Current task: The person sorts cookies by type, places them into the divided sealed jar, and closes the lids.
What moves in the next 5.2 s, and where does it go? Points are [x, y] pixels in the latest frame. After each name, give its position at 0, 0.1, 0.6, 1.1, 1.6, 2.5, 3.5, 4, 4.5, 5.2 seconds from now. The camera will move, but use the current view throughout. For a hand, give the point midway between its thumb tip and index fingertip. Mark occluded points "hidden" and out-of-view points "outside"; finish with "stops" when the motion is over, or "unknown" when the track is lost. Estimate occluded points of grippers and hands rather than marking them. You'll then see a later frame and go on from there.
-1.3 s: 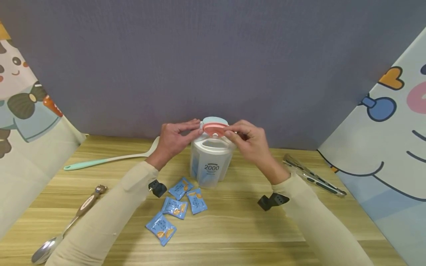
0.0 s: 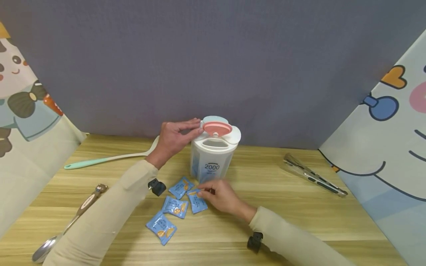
blue cookie packet: [197, 201] [197, 201] [197, 201] [200, 209] [200, 218] [203, 221] [221, 189] [235, 153] [232, 133] [225, 135]
right hand: [198, 194] [198, 194] [201, 202] [204, 202] [205, 215] [207, 209] [233, 179] [251, 145] [250, 127] [242, 129]

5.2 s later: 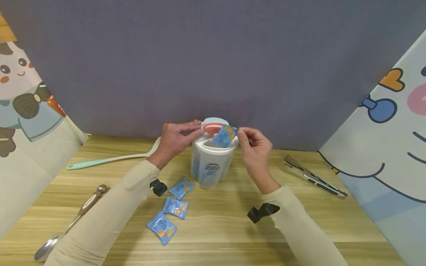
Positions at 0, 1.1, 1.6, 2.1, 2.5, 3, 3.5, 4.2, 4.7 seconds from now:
blue cookie packet: [225, 136] [220, 145] hidden hidden hidden hidden hidden hidden hidden
right hand: [242, 130] [234, 143] [233, 144] [235, 144] [238, 137] [237, 132] [235, 133] [235, 139] [234, 140]

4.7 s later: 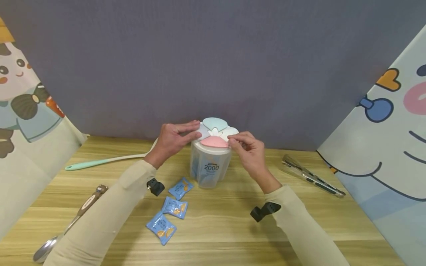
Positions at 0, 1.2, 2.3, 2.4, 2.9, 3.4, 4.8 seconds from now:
right hand: [232, 140] [223, 144] [238, 131] [238, 132] [240, 140] [239, 141] [232, 151]

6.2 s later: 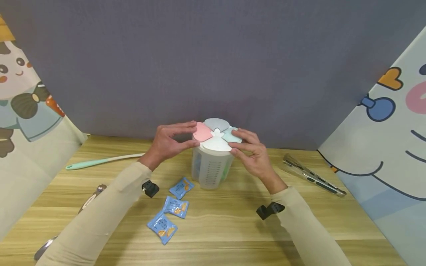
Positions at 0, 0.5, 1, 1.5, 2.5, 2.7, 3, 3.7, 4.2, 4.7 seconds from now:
left hand: [197, 138] [197, 137] [199, 137] [198, 137] [200, 133] [199, 132] [200, 132] [202, 129] stops
right hand: [231, 149] [233, 148] [231, 147] [235, 140] [234, 135] [233, 136] [234, 136] [236, 140] [237, 140] [207, 188]

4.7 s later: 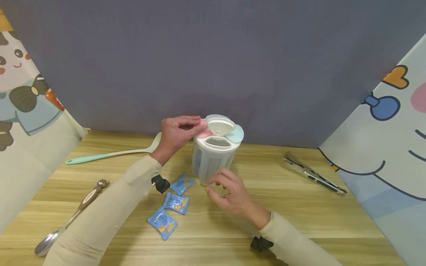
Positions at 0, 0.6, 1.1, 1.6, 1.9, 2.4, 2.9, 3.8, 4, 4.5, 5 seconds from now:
blue cookie packet: [176, 203] [176, 203] [176, 204] [177, 203] [184, 206] [195, 204] [216, 173] [235, 136] [231, 137] [223, 137] [220, 140]
right hand: [209, 186] [185, 204] [185, 205] [188, 207] [197, 212] [209, 204] [232, 169] [248, 132] [244, 132] [236, 131] [229, 131]

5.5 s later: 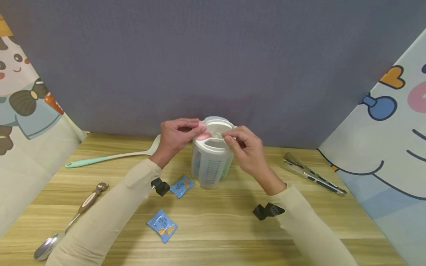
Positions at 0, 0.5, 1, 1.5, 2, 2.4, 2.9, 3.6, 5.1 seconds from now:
blue cookie packet: [162, 226] [162, 226] [162, 226] [162, 226] [167, 228] [171, 232] [174, 233] [181, 227] [220, 137]
right hand: [226, 138] [192, 183] [175, 220] [172, 227] [176, 228] [181, 229] [182, 230] [192, 224] [233, 144]

